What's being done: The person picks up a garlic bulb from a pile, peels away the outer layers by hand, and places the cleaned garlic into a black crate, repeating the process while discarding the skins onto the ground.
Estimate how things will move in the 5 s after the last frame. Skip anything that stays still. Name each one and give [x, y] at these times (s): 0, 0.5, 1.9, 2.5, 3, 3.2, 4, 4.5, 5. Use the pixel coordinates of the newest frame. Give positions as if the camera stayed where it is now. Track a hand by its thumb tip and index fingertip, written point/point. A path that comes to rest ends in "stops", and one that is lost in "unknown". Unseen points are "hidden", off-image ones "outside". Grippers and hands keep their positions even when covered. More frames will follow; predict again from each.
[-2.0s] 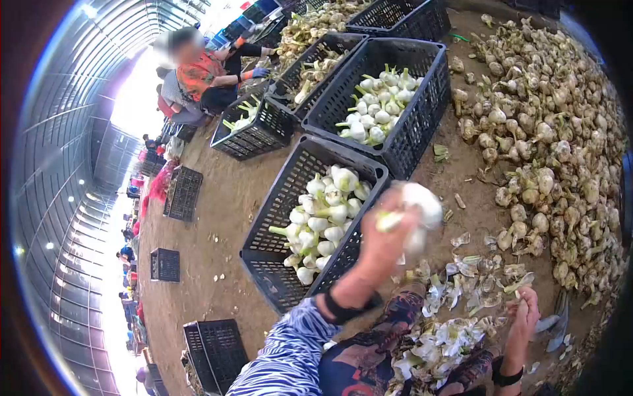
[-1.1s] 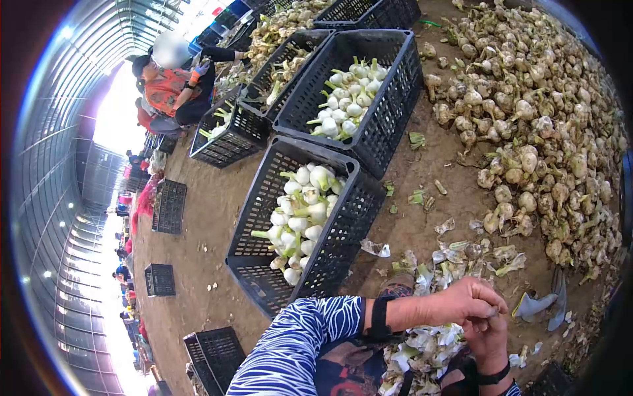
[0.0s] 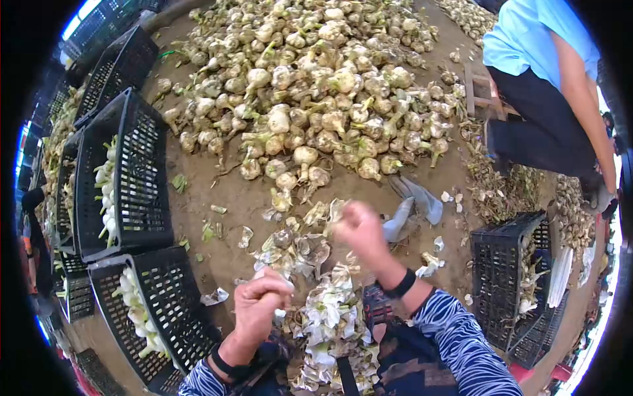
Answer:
garlic bulb with stalk: [369, 169] [337, 187] [293, 262] [268, 255] [249, 260] [257, 270] [274, 303] [265, 298] [270, 301]
left hand: [281, 295]/[291, 289] [311, 298]/[310, 273] [305, 282]/[286, 243] [280, 257]/[271, 239] [245, 250]/[261, 244] [245, 249]/[264, 247] [277, 304]/[293, 285] [262, 276]/[283, 282] [266, 275]/[279, 296]
right hand: [332, 229]/[342, 207] [337, 189]/[344, 186] [307, 259]/[309, 266] [294, 251]/[296, 256] [276, 274]/[271, 270] [284, 278]/[279, 275] [301, 225]/[297, 211] [293, 293]/[290, 281] [294, 295]/[299, 293]

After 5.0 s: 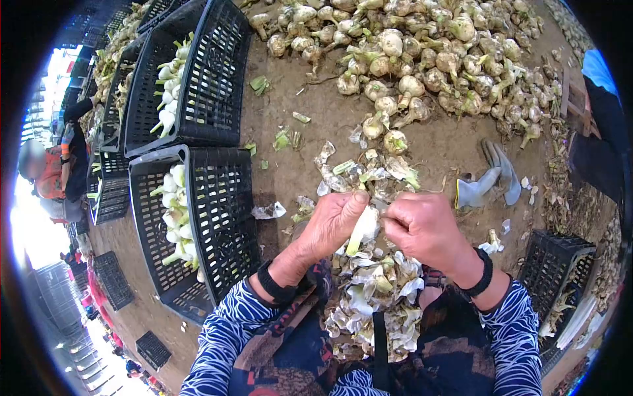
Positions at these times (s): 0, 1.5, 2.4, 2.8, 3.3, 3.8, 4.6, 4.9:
garlic bulb with stalk: [365, 223] [169, 232] hidden hidden hidden hidden hidden hidden
garlic bulb with stalk: [396, 142] [396, 142] [389, 174] [389, 172] [388, 189] [388, 174] [359, 179] [356, 179]
left hand: [364, 192]/[363, 222] [366, 234]/[372, 216] [380, 196]/[368, 152] [369, 210]/[370, 180] [375, 219]/[374, 172] [374, 208]/[362, 165] [333, 163]/[358, 160] [341, 170]/[357, 168]
right hand: [388, 224]/[394, 223] [252, 250]/[252, 180] [394, 162]/[388, 157] [390, 181]/[393, 188] [395, 185]/[391, 187] [404, 176]/[403, 168] [383, 180]/[375, 177] [375, 201]/[372, 193]

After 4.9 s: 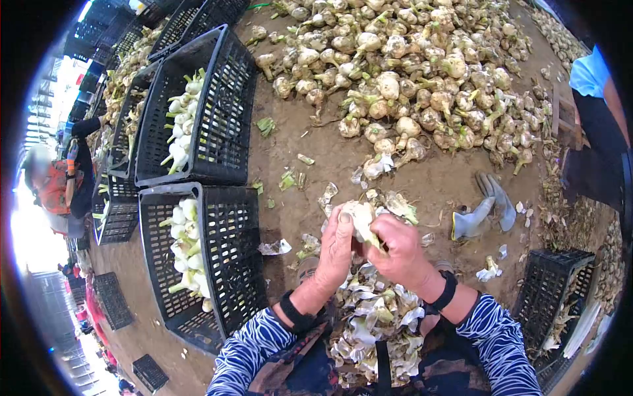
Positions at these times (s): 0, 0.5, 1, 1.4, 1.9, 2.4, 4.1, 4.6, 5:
garlic bulb with stalk: [358, 220] [356, 247] [359, 275] [373, 248] [389, 247] [389, 245] [216, 289] hidden hidden
piece of garlic skin: hidden [388, 231] [406, 193] [424, 195] [424, 195] [424, 195] [424, 195] hidden hidden
left hand: [345, 213]/[359, 210] [340, 218]/[362, 225] [361, 295]/[374, 275] [375, 249]/[383, 251] [376, 247]/[377, 236] [373, 246]/[372, 248] [258, 265]/[296, 254] [311, 228]/[326, 211] [360, 218]/[361, 201]
right hand: [375, 240]/[372, 233] [382, 248]/[373, 245] [413, 206]/[414, 211] [383, 271]/[386, 219] [396, 256]/[390, 221] [389, 259]/[388, 225] [373, 231]/[374, 208] [357, 338]/[346, 321] [383, 241]/[384, 238]

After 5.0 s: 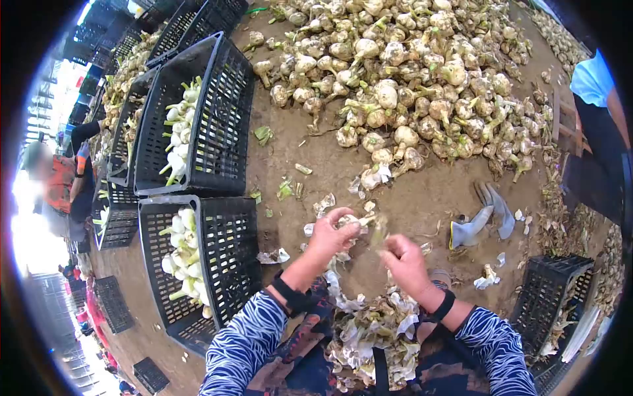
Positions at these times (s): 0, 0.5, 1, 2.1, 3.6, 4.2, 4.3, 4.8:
small garlic bulb with stalk: [348, 224] [378, 242] [379, 235] [348, 231] [369, 250] [376, 270] [373, 261] [379, 248]
left hand: [357, 231]/[358, 213] [386, 259]/[376, 223] [358, 214]/[391, 232] [339, 208]/[357, 212] [369, 241]/[375, 234] [378, 259]/[377, 228] [365, 244]/[372, 235] [386, 267]/[373, 228]
right hand: [379, 254]/[381, 251] [395, 239]/[396, 244] [403, 239]/[394, 234] [427, 209]/[428, 219] [387, 254]/[388, 247] [402, 242]/[391, 223] [403, 252]/[391, 228] [396, 249]/[394, 238]

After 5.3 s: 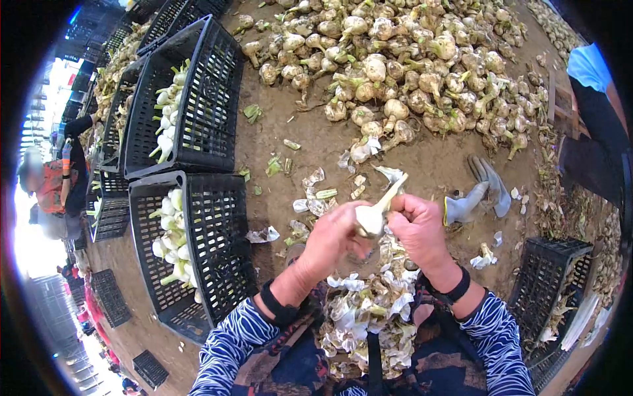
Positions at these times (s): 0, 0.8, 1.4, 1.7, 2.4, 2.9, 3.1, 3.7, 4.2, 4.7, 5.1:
small garlic bulb with stalk: [370, 219] [354, 230] [348, 214] [357, 223] [340, 214] [352, 199] [354, 204] [360, 224] [322, 226] [164, 223] hidden
white papery garlic skin: hidden hidden [379, 208] [389, 193] [417, 177] hidden hidden hidden hidden hidden hidden
left hand: [359, 212]/[369, 210] [335, 201]/[367, 230] [352, 232]/[354, 195] [358, 244]/[363, 203] [324, 196]/[340, 191] [347, 214]/[351, 183] [354, 219]/[352, 186] [348, 228]/[354, 203] [314, 202]/[324, 203] [144, 213]/[147, 199] [144, 256]/[138, 251]
right hand: [388, 217]/[386, 219] [380, 232]/[372, 234] [389, 216]/[378, 217] [405, 192]/[387, 191] [440, 187]/[415, 180] [365, 224]/[372, 200] [369, 216]/[374, 201] [401, 198]/[400, 191] [398, 234]/[397, 230] [384, 259]/[389, 224] [358, 323]/[346, 323]

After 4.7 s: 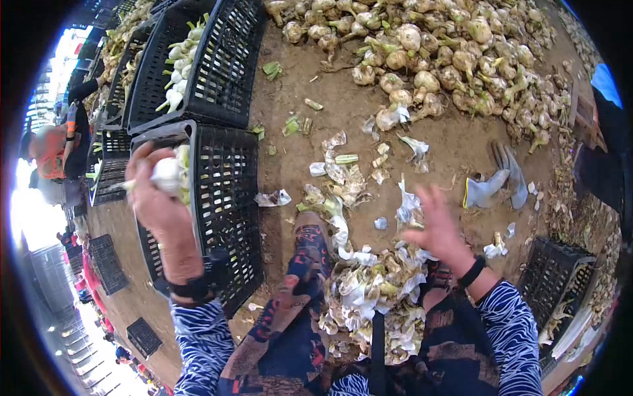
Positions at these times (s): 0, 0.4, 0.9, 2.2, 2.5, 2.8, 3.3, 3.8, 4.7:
large unpeeled garlic bulb: hidden hidden hidden hidden [505, 94] [498, 126] [453, 112] [442, 115] [404, 169]
grey glove with yellow cuff: [484, 190] [484, 190] [484, 190] [484, 190] [484, 190] [484, 190] [484, 190] [482, 196] [517, 194]
left hand: [144, 162]/[149, 146] [141, 217]/[136, 212] [235, 152]/[193, 112] [381, 198]/[379, 174] [375, 173]/[362, 142] [380, 181]/[363, 148] [369, 199]/[353, 168] [359, 206]/[347, 177] [403, 203]/[396, 148]
right hand: [405, 234]/[414, 196] [366, 301]/[353, 300] [385, 267]/[367, 260] [514, 112]/[511, 117] [466, 101]/[486, 87] [425, 107]/[442, 80] [426, 113]/[436, 99] [490, 184]/[492, 179] [437, 158]/[432, 155]

